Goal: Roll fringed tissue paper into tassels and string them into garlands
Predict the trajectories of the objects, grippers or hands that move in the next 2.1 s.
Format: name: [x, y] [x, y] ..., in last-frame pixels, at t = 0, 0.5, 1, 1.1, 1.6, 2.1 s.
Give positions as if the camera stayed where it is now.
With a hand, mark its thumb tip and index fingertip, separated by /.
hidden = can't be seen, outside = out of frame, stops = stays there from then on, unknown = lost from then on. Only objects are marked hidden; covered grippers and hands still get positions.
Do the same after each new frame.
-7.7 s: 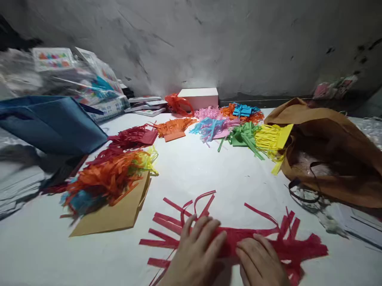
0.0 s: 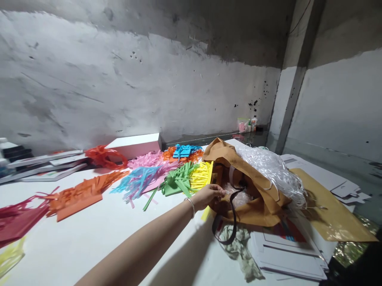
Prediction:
left hand: [228, 193]/[224, 195] [230, 195]/[227, 194] outside outside outside outside

